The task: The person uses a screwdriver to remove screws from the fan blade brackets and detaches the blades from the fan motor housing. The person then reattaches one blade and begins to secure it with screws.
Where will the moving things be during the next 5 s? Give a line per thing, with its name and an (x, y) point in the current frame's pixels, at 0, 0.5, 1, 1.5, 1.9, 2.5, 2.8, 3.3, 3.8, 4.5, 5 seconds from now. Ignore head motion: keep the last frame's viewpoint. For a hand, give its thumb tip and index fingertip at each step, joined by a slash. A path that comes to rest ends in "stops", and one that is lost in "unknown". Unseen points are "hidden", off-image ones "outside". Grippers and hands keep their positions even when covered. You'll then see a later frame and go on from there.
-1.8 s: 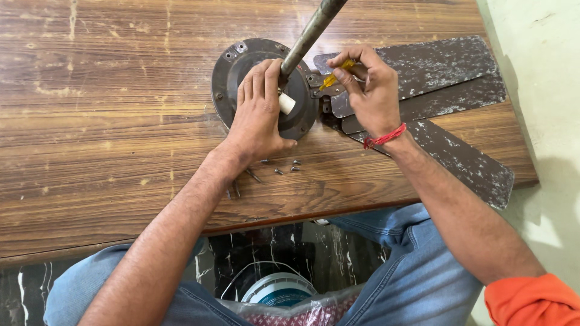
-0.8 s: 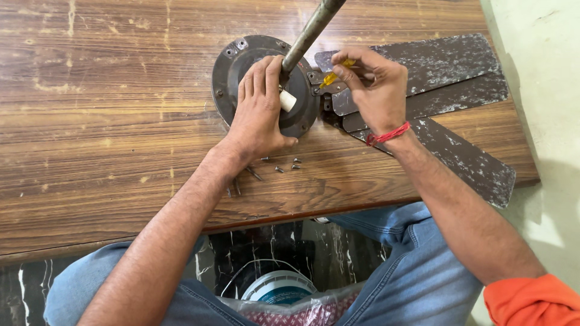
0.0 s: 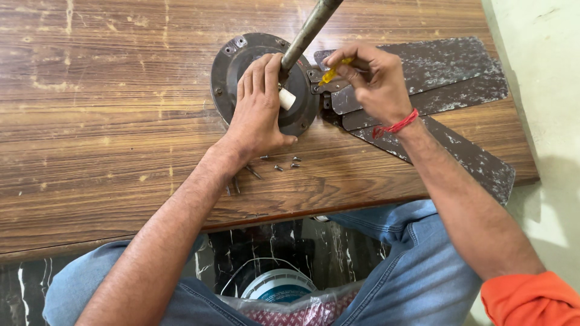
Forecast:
right hand: (337, 68)/(330, 62) (333, 63)/(325, 51) (341, 66)/(338, 49) (347, 59)/(348, 49) (350, 56)/(351, 48) stops

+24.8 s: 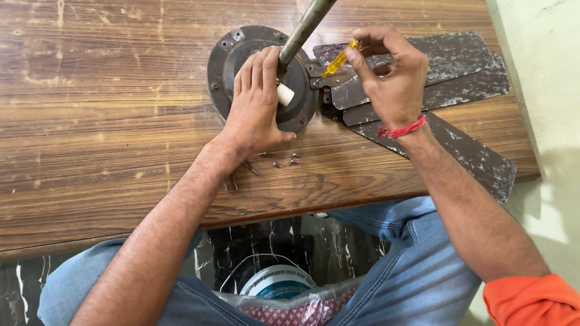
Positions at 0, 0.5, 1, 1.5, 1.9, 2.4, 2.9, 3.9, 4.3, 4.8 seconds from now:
yellow screwdriver: (339, 61) (347, 58) (344, 75) (336, 77) (330, 124) (313, 137) (338, 107) (319, 129) (312, 136) (315, 134)
small metal screw: (316, 81) (316, 82) (316, 82) (315, 81) (310, 104) (304, 129) (300, 150) stops
round fan motor housing with downrod: (263, 81) (263, 81) (263, 81) (263, 81) (263, 81) (263, 81) (263, 81) (263, 81) (269, 100) (270, 92)
left hand: (292, 135)/(280, 47) (293, 135)/(280, 46) (292, 135)/(278, 46) (292, 136)/(279, 46) (291, 133)/(280, 44) (290, 132)/(278, 44) (291, 133)/(278, 44) (286, 65)/(285, 15) (306, 41)/(319, 12) (293, 20)/(298, 1)
right hand: (351, 48)/(355, 36) (365, 41)/(363, 32) (330, 79)/(323, 76) (317, 80)/(317, 74) (318, 140)/(315, 133) (304, 157)/(307, 143) (333, 116)/(328, 112) (325, 153)/(312, 128) (318, 153)/(316, 127) (317, 154)/(321, 125)

